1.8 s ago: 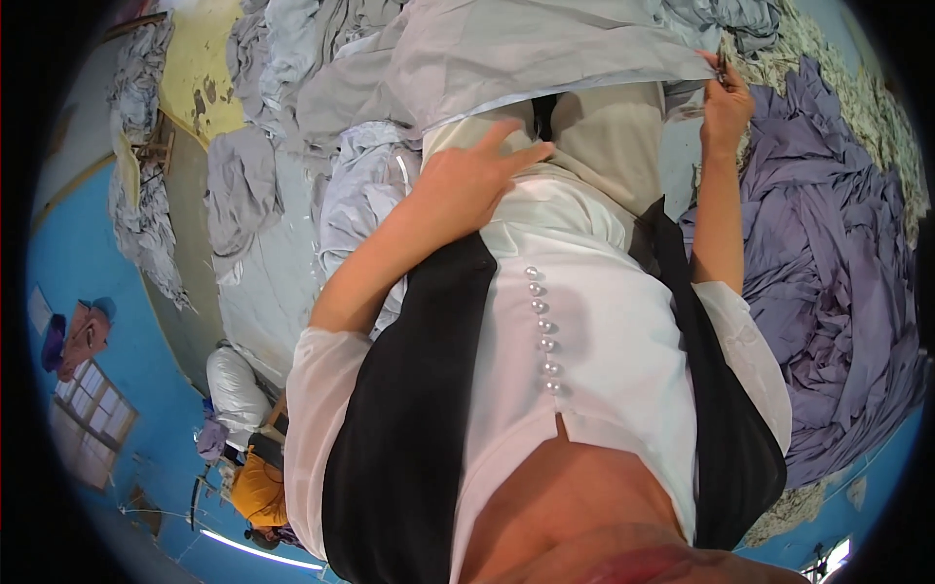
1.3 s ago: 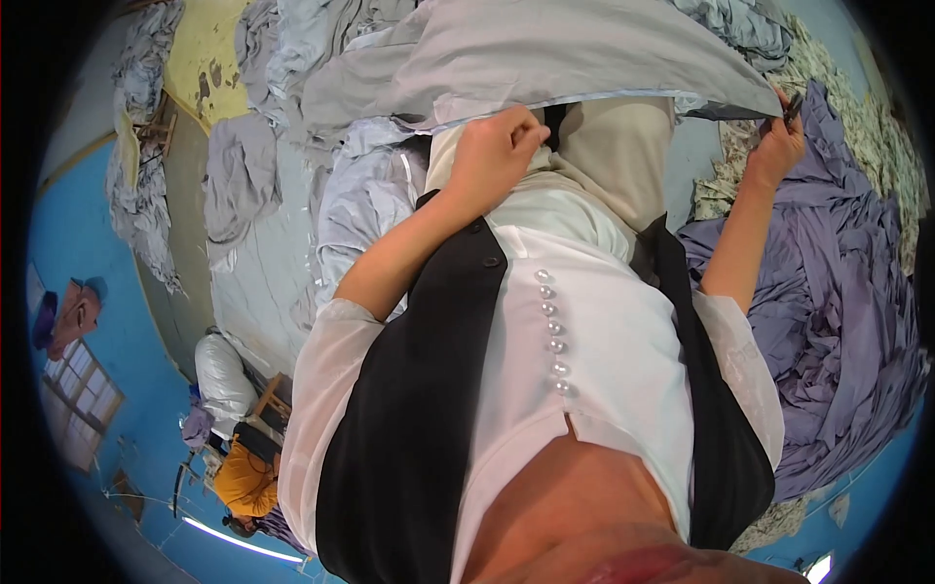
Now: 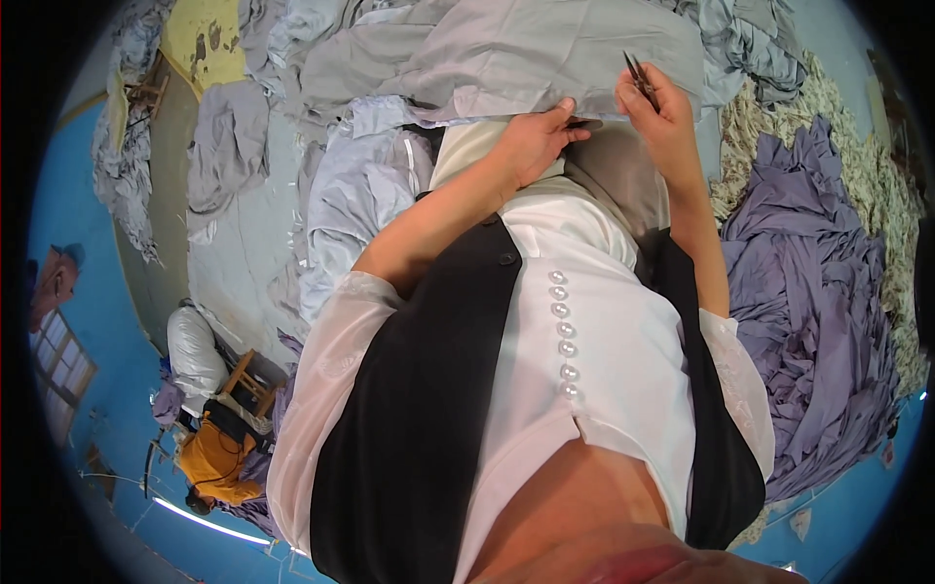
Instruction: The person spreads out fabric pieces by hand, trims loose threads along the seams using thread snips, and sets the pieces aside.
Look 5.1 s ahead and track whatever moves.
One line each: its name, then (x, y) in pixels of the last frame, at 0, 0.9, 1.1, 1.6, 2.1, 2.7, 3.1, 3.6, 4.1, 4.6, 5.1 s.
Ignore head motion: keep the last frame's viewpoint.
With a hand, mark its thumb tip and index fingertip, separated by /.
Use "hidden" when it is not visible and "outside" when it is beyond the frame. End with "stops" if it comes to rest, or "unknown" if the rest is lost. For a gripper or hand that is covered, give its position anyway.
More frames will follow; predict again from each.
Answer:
black thread snips: (641, 82) (632, 166) (630, 147) (622, 104) (616, 97) (601, 102) (641, 183) (636, 127) (641, 147) (698, 261) (596, 102)
left hand: (569, 95)/(583, 111) (565, 98)/(575, 103) (566, 97)/(576, 103) (563, 96)/(580, 102) (562, 98)/(577, 103) (570, 86)/(589, 94) (567, 85)/(585, 92) (566, 83)/(587, 92) (565, 87)/(583, 96) (562, 80)/(578, 80) (559, 84)/(581, 95)
right hand: (626, 86)/(621, 86) (608, 170)/(608, 164) (636, 137)/(627, 125) (611, 107)/(624, 96) (609, 93)/(613, 86) (591, 103)/(606, 104) (611, 193)/(620, 192) (617, 131)/(613, 135) (609, 146)/(637, 166) (638, 249)/(669, 253) (592, 102)/(590, 88)

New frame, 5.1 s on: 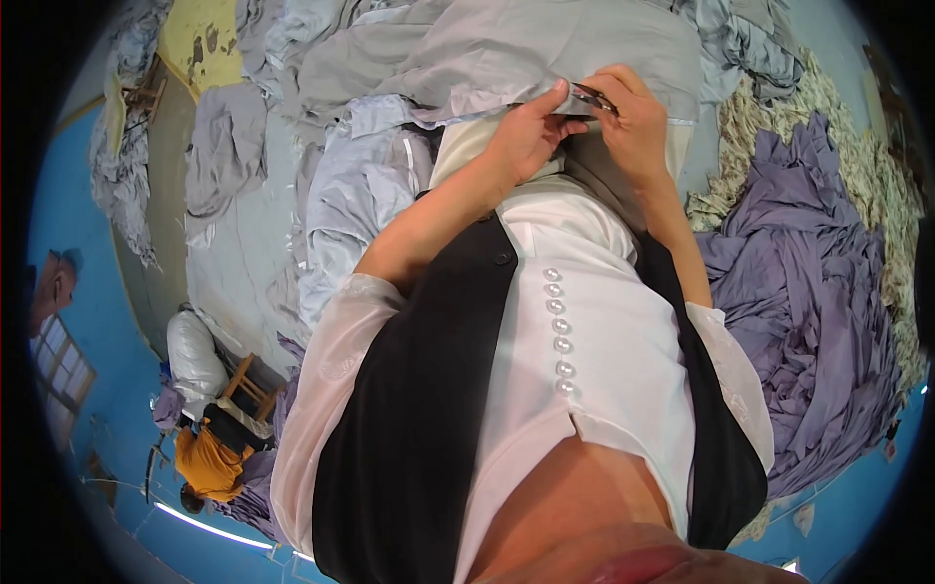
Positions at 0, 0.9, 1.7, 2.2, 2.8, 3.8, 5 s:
grey fabric piece with light blue lining: (533, 53) (535, 55) (542, 50) (545, 49) (531, 50) (535, 52) (563, 56)
black thread snips: (595, 98) (641, 107) (635, 106) (656, 190) (595, 86) (618, 100) (714, 189)
left hand: (557, 81)/(579, 91) (584, 101)/(584, 119) (579, 96)/(580, 112) (570, 94)/(572, 105) (574, 103)/(575, 110) (574, 100)/(577, 108) (586, 107)/(584, 102)
right hand: (591, 98)/(588, 84) (618, 103)/(622, 96) (623, 100)/(629, 109) (648, 189)/(638, 180) (589, 88)/(590, 77) (612, 100)/(619, 94) (698, 188)/(685, 180)

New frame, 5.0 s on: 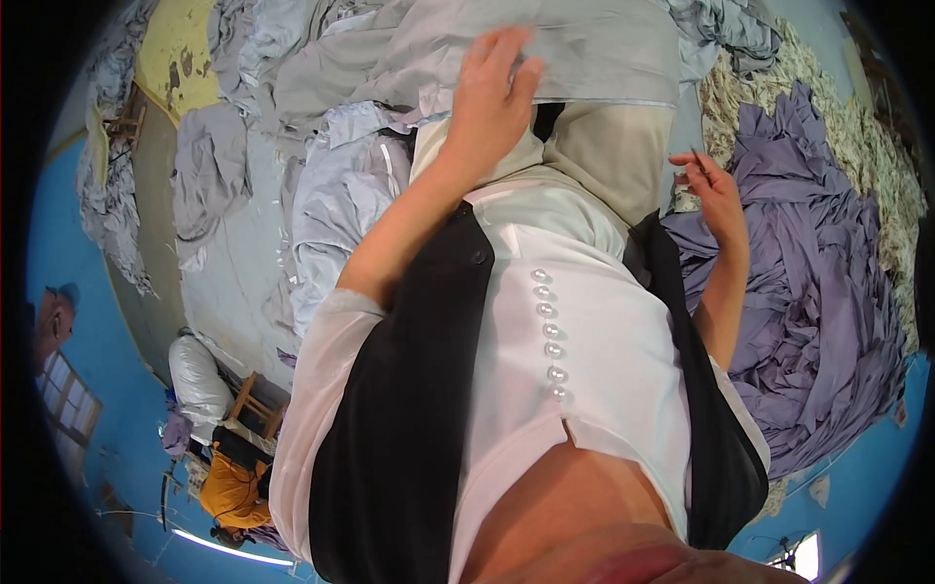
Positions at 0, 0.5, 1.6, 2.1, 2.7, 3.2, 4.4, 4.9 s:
grey fabric piece with light blue lining: (533, 44) (520, 52) (513, 39) (509, 33) (511, 21) (521, 10) (515, 18) (505, 34)
black thread snips: (701, 168) (653, 102) (731, 69) (735, 65) (723, 73) (716, 74) (605, 74) (651, 99)
left hand: (560, 93)/(559, 90) (429, 120)/(441, 90) (394, 91)/(379, 93) (407, 62)/(395, 45) (548, 56)/(546, 54) (532, 44)/(525, 43) (581, 58)/(573, 58) (525, 146)/(516, 142)
right hand: (684, 168)/(671, 161) (655, 100)/(650, 73) (711, 68)/(708, 62) (716, 62)/(714, 59) (705, 65)/(706, 67) (699, 66)/(699, 69) (598, 75)/(614, 73) (623, 97)/(628, 99)

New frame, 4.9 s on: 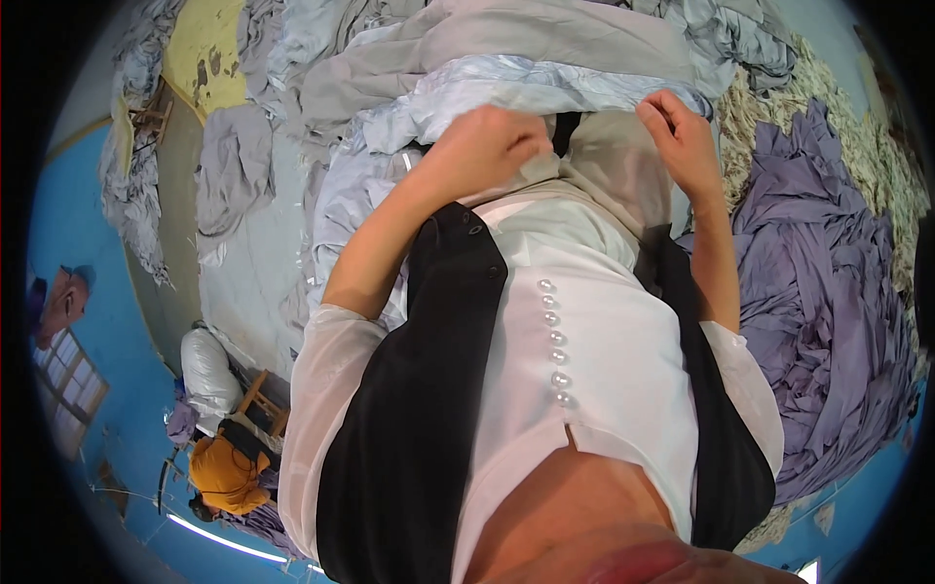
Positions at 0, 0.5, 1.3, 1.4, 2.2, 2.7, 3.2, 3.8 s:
grey fabric piece with light blue lining: (523, 50) (527, 42) (533, 44) (532, 42) (523, 12) (536, 58) (562, 67) (544, 82)
black thread snips: (665, 117) (658, 110) (611, 99) (615, 106) (818, 13) (770, 139) (770, 152) (778, 140)
left hand: (540, 160)/(532, 156) (577, 96)/(557, 88) (582, 108)/(573, 112) (582, 127)/(574, 127) (284, 27)/(284, 0) (311, 149)/(312, 121) (324, 151)/(325, 138) (409, 136)/(410, 119)
right hand: (637, 114)/(643, 116) (635, 95)/(644, 98) (603, 98)/(622, 98) (604, 105)/(622, 105) (816, 21)/(813, 1) (756, 132)/(758, 120) (757, 144)/(760, 131) (761, 126)/(764, 118)

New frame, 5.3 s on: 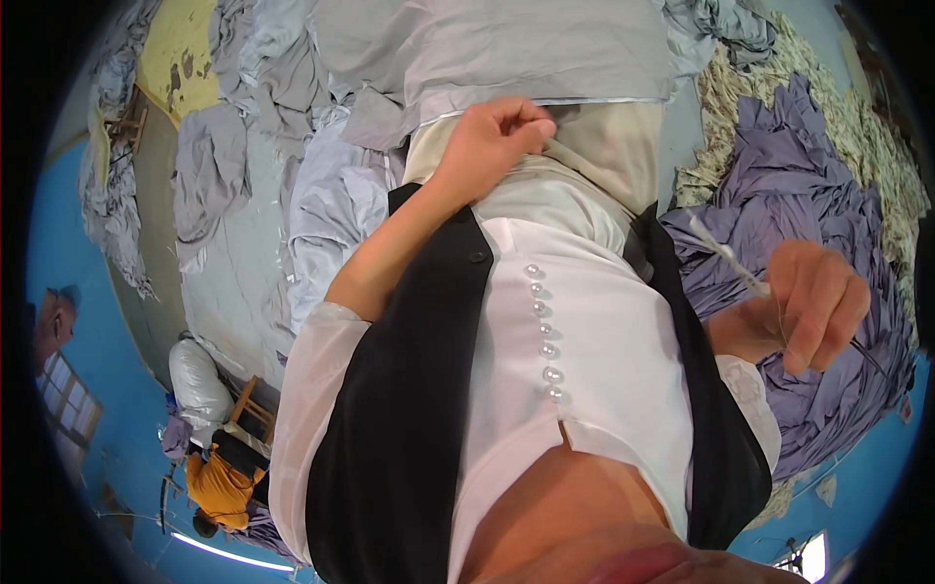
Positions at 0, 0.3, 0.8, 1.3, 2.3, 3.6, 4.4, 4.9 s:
grey fabric piece with light blue lining: (511, 51) (511, 51) (511, 51) (536, 39) (537, 27) (465, 37) (511, 26) (471, 6)
black thread snips: (862, 352) (788, 277) (702, 119) (707, 135) (670, 196) (614, 66) (696, 34) (591, 9)
thin fabric scrap with loose threads: (719, 248) (703, 231) hidden hidden hidden hidden hidden hidden
left hand: (546, 136)/(554, 116) (643, 240)/(682, 211) (484, 165)/(495, 151) (461, 120)/(471, 100) (449, 34)/(448, 39) (534, 249)/(550, 243) (393, 74)/(411, 63) (417, 33)/(415, 26)
right hand: (809, 361)/(805, 357) (741, 285)/(744, 285) (683, 113)/(687, 104) (686, 135)/(689, 131) (652, 202)/(655, 202) (584, 63)/(578, 37) (673, 37)/(668, 25) outside

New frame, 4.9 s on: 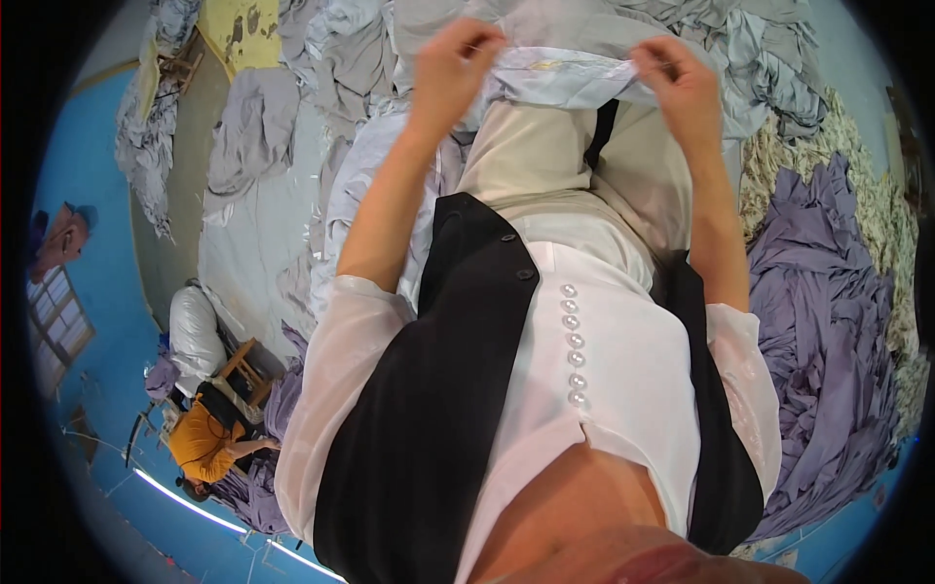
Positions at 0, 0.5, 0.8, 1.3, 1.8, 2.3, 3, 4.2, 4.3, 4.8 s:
grey fabric piece with light blue lining: (558, 41) (553, 34) (545, 31) (539, 33) (540, 33) (529, 28) (521, 29) (555, 36) stops
black thread snips: (665, 67) (622, 59) (628, 65) (584, 75) (570, 69) (541, 67) (583, 51) (606, 60) stops
left hand: (498, 52)/(498, 44) (556, 64)/(550, 60) (527, 49)/(532, 60) (527, 69)/(524, 70) (527, 64)/(524, 70) (512, 54)/(511, 58) (513, 65)/(514, 62) (557, 69)/(547, 69) (559, 70)/(550, 68) (546, 73)/(544, 84)
right hand: (642, 53)/(646, 48) (609, 60)/(610, 59) (612, 62)/(616, 59) (577, 81)/(588, 66) (564, 73)/(579, 63) (540, 73)/(557, 62) (573, 53)/(593, 47) (592, 65)/(588, 66) stops

